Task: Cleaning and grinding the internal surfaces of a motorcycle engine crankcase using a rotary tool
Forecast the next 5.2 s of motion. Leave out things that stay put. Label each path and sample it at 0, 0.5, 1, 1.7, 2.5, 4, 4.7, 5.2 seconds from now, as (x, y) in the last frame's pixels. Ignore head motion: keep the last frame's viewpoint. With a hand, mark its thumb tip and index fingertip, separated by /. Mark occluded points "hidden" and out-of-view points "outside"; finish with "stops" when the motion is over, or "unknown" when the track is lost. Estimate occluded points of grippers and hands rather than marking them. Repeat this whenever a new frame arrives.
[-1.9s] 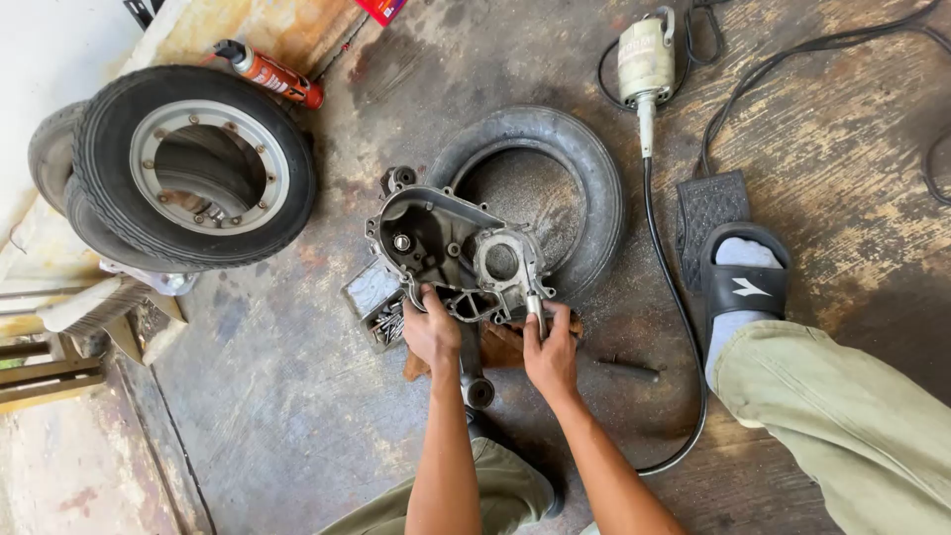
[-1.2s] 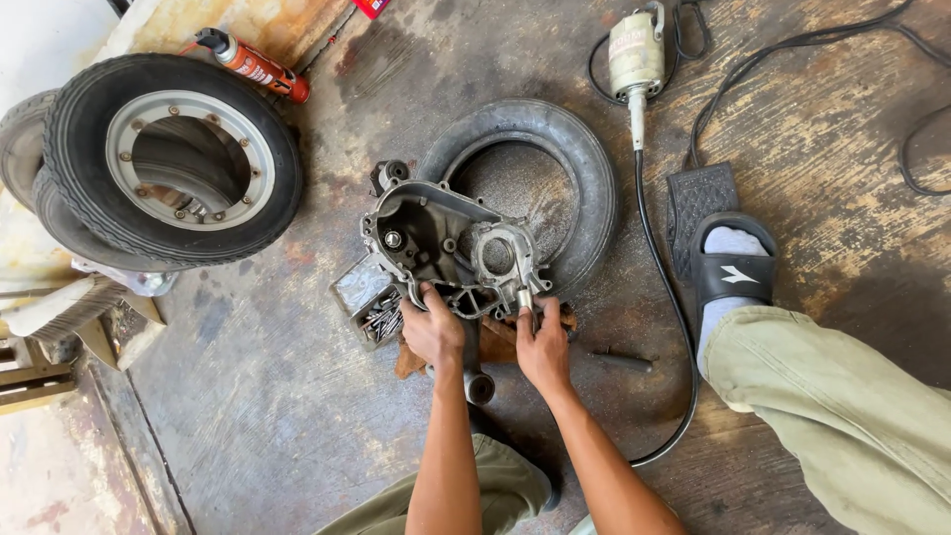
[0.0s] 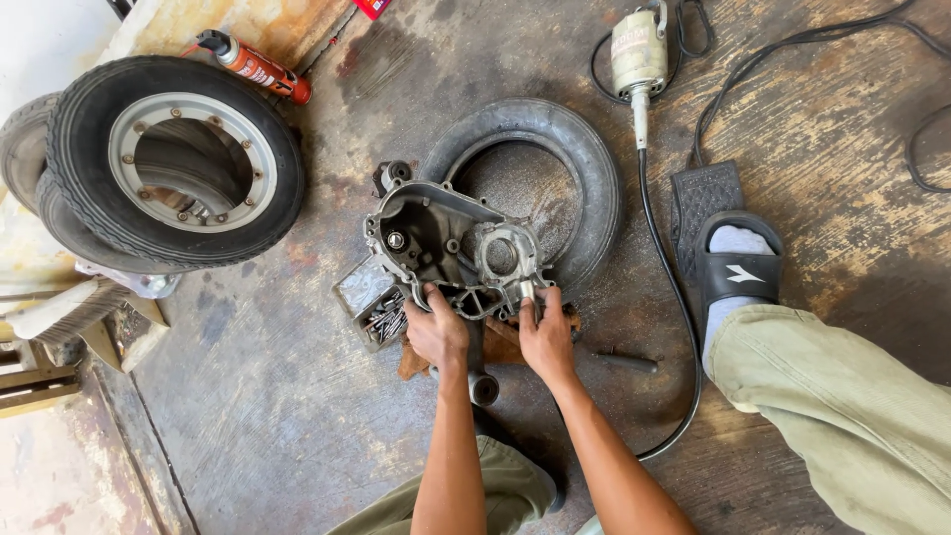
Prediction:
rotary tool handpiece with flexible shaft: (528, 297) (524, 298) (520, 300) (523, 298) (532, 284) (539, 285) (543, 286) (548, 286)
right hand: (521, 303)/(527, 299) (520, 304)/(523, 299) (519, 309)/(522, 302) (522, 307)/(524, 297) (530, 292)/(532, 282) (536, 294)/(539, 284) stops

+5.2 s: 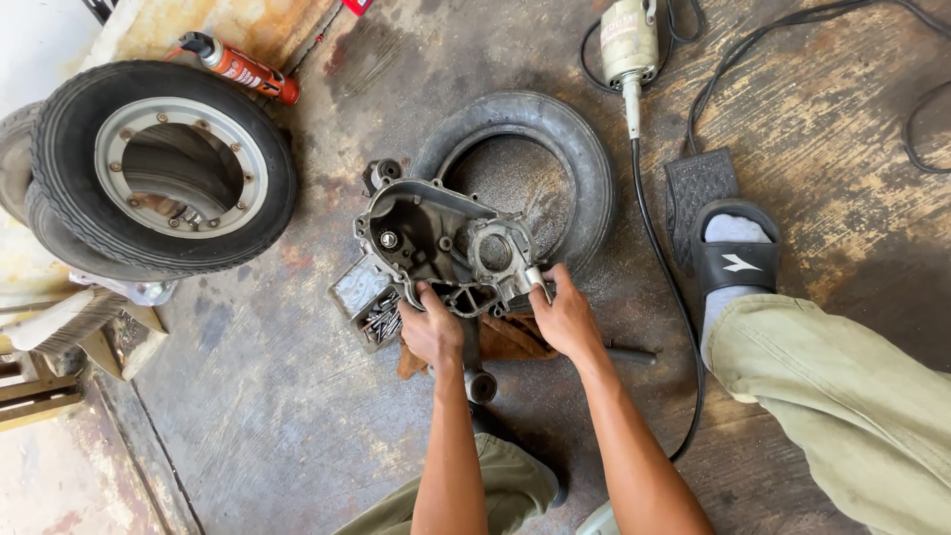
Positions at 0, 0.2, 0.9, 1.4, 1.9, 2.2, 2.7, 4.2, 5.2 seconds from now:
rotary tool handpiece with flexible shaft: (536, 282) (531, 282) (526, 295) (517, 298) (524, 297) (516, 295) (510, 294) (522, 286) (514, 298)
left hand: (424, 280)/(421, 294) (425, 282)/(421, 293) (422, 283)/(421, 296) (422, 284)/(420, 297) (420, 283)/(419, 296) (421, 281)/(420, 294) (421, 282)/(421, 297) (419, 280)/(416, 294) (406, 273)/(418, 290)
right hand: (528, 291)/(533, 281) (528, 289)/(532, 281) (519, 300)/(526, 296) (510, 305)/(515, 299) (517, 303)/(525, 298) (514, 300)/(518, 295) (507, 301)/(512, 297) (522, 296)/(523, 287) (509, 308)/(513, 297)

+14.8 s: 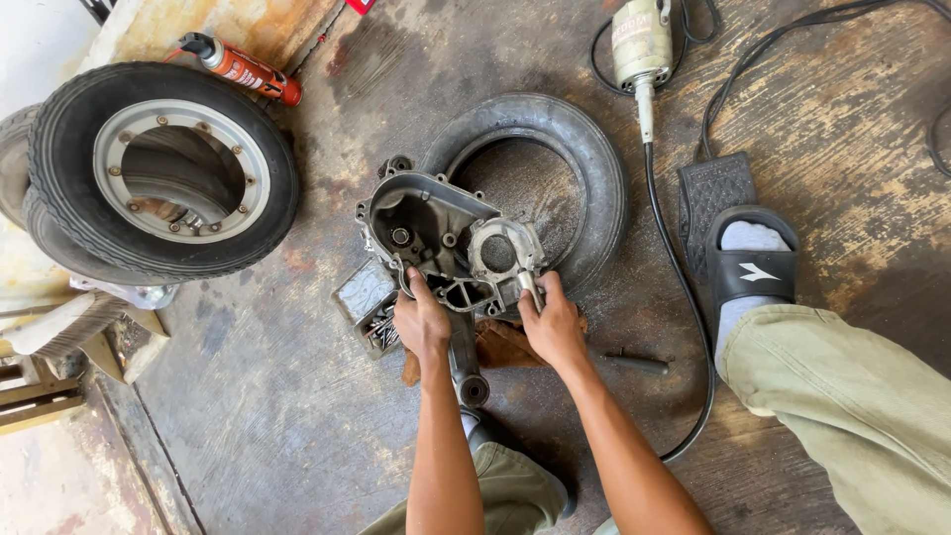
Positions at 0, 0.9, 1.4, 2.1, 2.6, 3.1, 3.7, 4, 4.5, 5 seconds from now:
rotary tool handpiece with flexible shaft: (529, 287) (530, 288) (530, 288) (520, 293) (525, 290) (526, 291) (528, 291) (529, 293) (524, 294) (571, 279)
right hand: (519, 298)/(526, 290) (520, 298)/(527, 291) (523, 298)/(530, 289) (517, 302)/(523, 294) (523, 300)/(526, 290) (526, 303)/(529, 291) (524, 304)/(529, 291) (524, 304)/(530, 292) (517, 307)/(524, 294) (568, 286)/(575, 273)

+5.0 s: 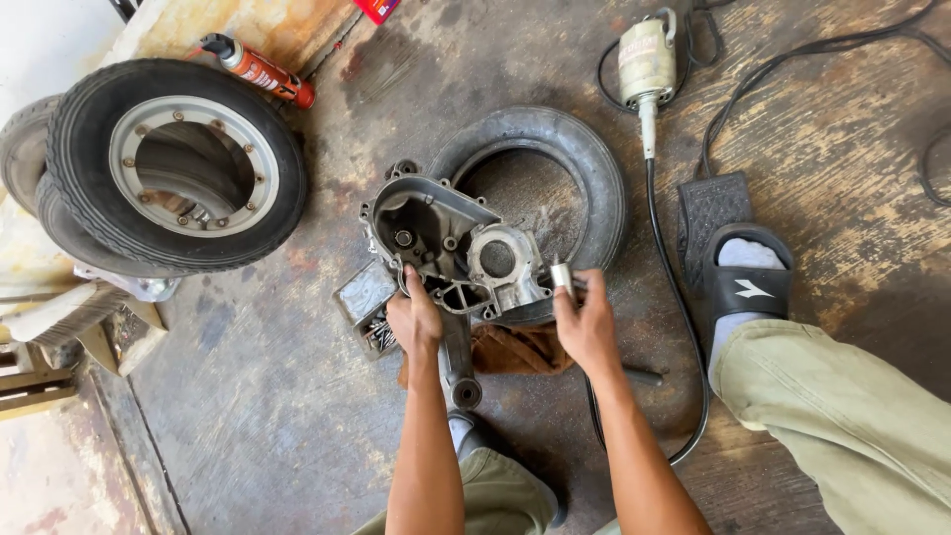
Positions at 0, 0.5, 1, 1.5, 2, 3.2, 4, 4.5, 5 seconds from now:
grey metal engine crankcase: (450, 254) (459, 244) (514, 214) (524, 229) (523, 234) (547, 238) stops
rotary tool handpiece with flexible shaft: (563, 284) (615, 265) (598, 272) (598, 273) (604, 269) (648, 297) (625, 294) stops
left hand: (411, 267)/(425, 293) (407, 237)/(406, 253) (461, 195)/(461, 225) (479, 205)/(474, 236) (530, 302)/(460, 232) (507, 250)/(498, 265) stops
right hand: (560, 290)/(567, 278) (614, 270)/(622, 258) (596, 278)/(606, 264) (598, 277)/(603, 261) (603, 276)/(609, 259) (642, 314)/(645, 275) (629, 310)/(628, 288) (624, 316)/(623, 299) (625, 315)/(623, 295)

